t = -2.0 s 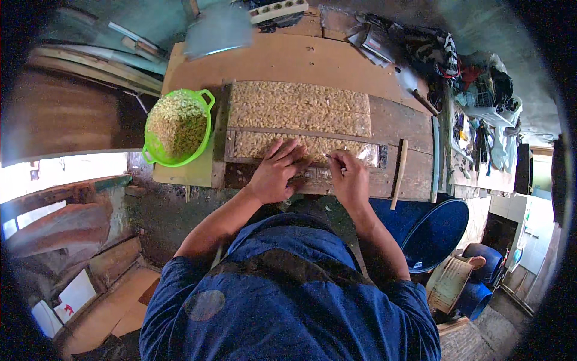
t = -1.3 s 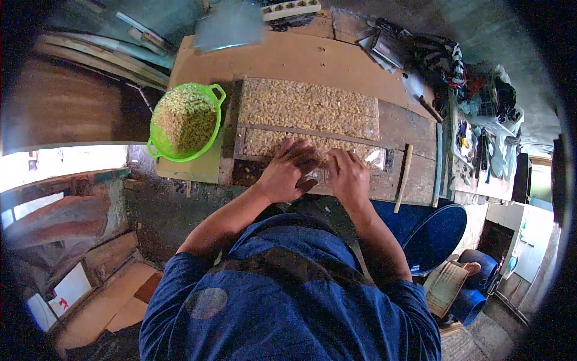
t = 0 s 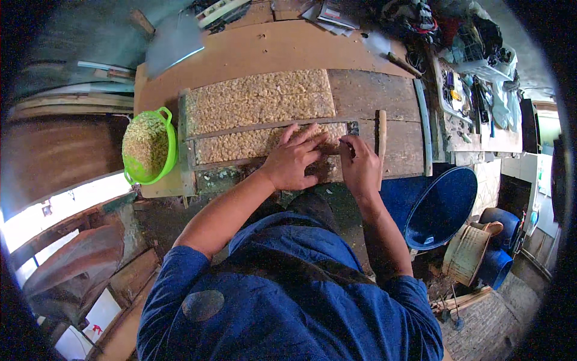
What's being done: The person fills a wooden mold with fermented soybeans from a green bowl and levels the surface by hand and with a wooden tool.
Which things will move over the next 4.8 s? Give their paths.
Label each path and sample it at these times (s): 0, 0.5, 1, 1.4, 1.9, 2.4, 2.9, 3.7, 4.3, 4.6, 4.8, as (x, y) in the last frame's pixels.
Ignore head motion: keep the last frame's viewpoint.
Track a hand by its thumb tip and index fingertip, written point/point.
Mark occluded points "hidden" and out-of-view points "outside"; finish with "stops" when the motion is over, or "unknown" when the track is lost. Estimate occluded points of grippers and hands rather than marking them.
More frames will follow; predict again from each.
small thin piercing pin: (341, 140) (349, 141) (335, 141) (323, 142) (303, 141) (312, 144) (263, 144) (245, 147) (233, 149) (234, 146) (220, 147)
left hand: (314, 179)/(321, 154) (319, 180)/(322, 153) (311, 184)/(305, 159) (305, 185)/(299, 161) (294, 186)/(289, 161) (270, 184)/(266, 155) (256, 186)/(248, 166) (240, 187)/(231, 170) (240, 186)/(235, 159) (227, 188)/(221, 161) (226, 189)/(220, 161)
right hand: (346, 147)/(346, 139) (353, 147)/(354, 142) (340, 146)/(341, 140) (329, 146)/(328, 141) (309, 146)/(310, 140) (315, 151)/(315, 144) (269, 147)/(269, 141) (253, 149)/(251, 143) (238, 150)/(236, 145) (239, 148)/(238, 141) (226, 150)/(225, 144)

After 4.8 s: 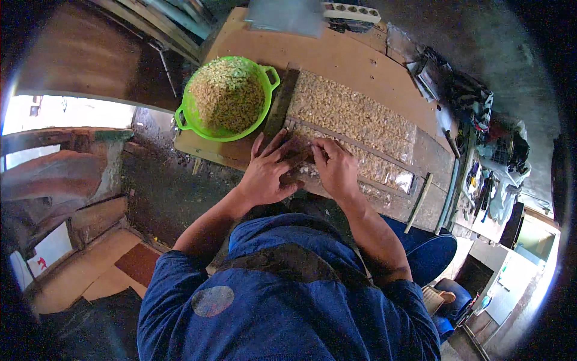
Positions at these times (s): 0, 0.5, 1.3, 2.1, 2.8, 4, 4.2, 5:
small thin piercing pin: (311, 142) (308, 141) (341, 163) (403, 174) (429, 157) hidden hidden hidden
left hand: (298, 184)/(305, 155) (297, 184)/(304, 155) (302, 186)/(305, 156) (339, 191)/(348, 160) (328, 193)/(335, 160) (289, 196)/(285, 164) (281, 184)/(270, 153) (280, 126)/(272, 120)
right hand: (317, 148)/(318, 142) (313, 146)/(314, 140) (343, 166)/(344, 161) (406, 179)/(408, 175) (430, 161)/(430, 160) (435, 153)/(440, 151) (426, 181)/(433, 177) (410, 194)/(411, 188)

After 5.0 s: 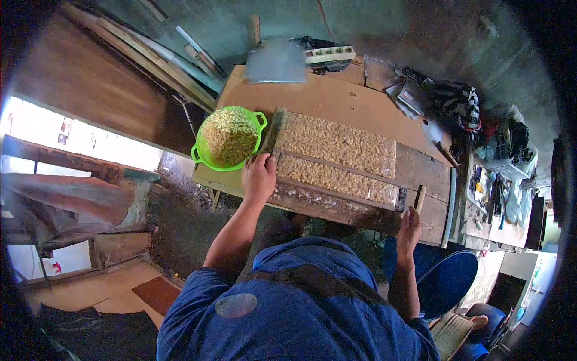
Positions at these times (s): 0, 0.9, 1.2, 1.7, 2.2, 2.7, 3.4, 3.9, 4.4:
left hand: (272, 160)/(266, 156) (201, 148)/(198, 145) (257, 178)/(252, 169) (268, 176)/(263, 164) (274, 196)/(273, 190) (276, 195)/(274, 191) (275, 192)/(274, 191) (204, 156)/(202, 153) (269, 180)/(261, 167)

